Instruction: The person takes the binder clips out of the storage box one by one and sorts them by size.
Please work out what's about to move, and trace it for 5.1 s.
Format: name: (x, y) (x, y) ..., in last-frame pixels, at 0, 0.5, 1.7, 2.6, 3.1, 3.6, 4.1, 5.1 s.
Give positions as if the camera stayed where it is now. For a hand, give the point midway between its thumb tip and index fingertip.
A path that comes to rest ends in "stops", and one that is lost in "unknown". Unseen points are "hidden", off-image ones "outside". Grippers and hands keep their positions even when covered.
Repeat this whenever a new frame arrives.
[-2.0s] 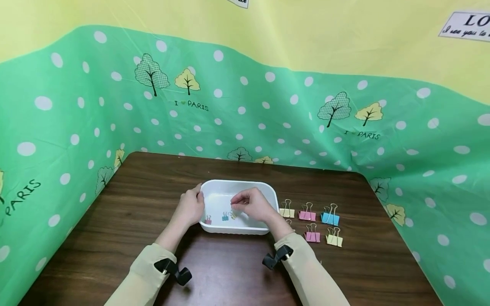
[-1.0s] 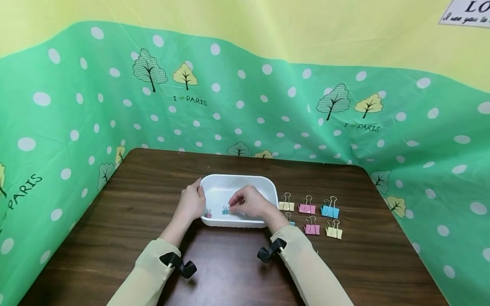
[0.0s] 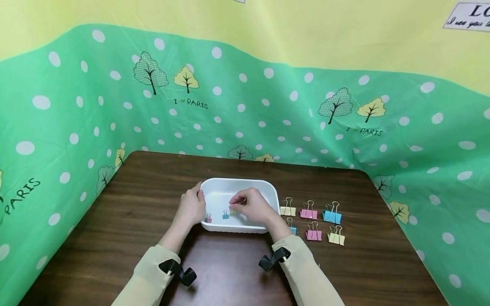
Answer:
small yellow binder clip: (234, 212) (234, 206) (274, 207) (290, 238) (290, 248) stops
right hand: (237, 208) (239, 203) (281, 205) (299, 235) (298, 244) (298, 245) (296, 232) (237, 209)

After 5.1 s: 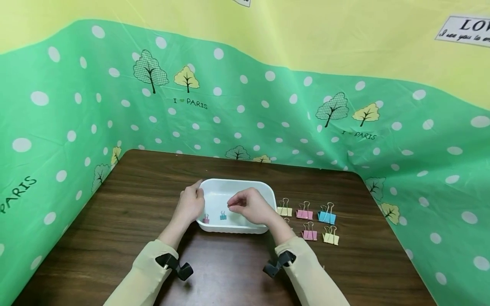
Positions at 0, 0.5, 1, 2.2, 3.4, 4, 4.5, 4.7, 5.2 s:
small blue binder clip: (223, 217) (223, 217) (223, 217) (231, 209) (284, 222) (306, 234) (313, 243) (314, 246) (313, 253)
right hand: (235, 209) (229, 211) (228, 213) (238, 207) (293, 220) (316, 231) (322, 240) (323, 242) (321, 249)

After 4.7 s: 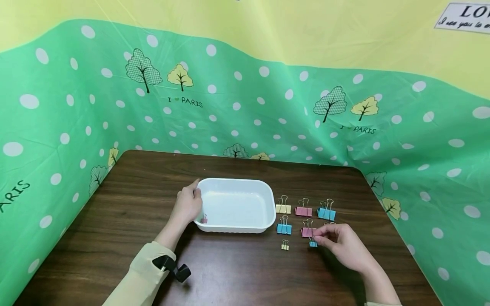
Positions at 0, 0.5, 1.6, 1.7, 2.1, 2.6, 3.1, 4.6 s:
small pink binder clip: (204, 220) (204, 220) (204, 220) (204, 220) (204, 220) (204, 220) (204, 220) (230, 209)
right hand: (322, 240) (320, 247) (322, 232) (317, 228) (274, 210) (233, 203) (215, 213) (236, 204)

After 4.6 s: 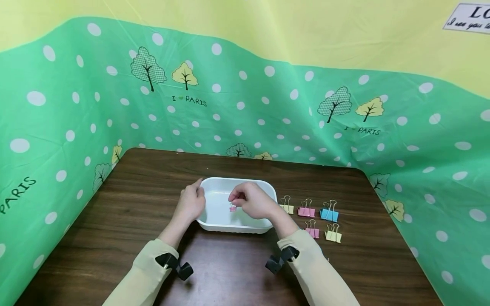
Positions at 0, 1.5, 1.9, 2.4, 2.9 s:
small pink binder clip: (233, 208) (309, 221) (326, 228) (336, 239) (333, 251)
right hand: (239, 204) (316, 217) (334, 223) (343, 234) (341, 248)

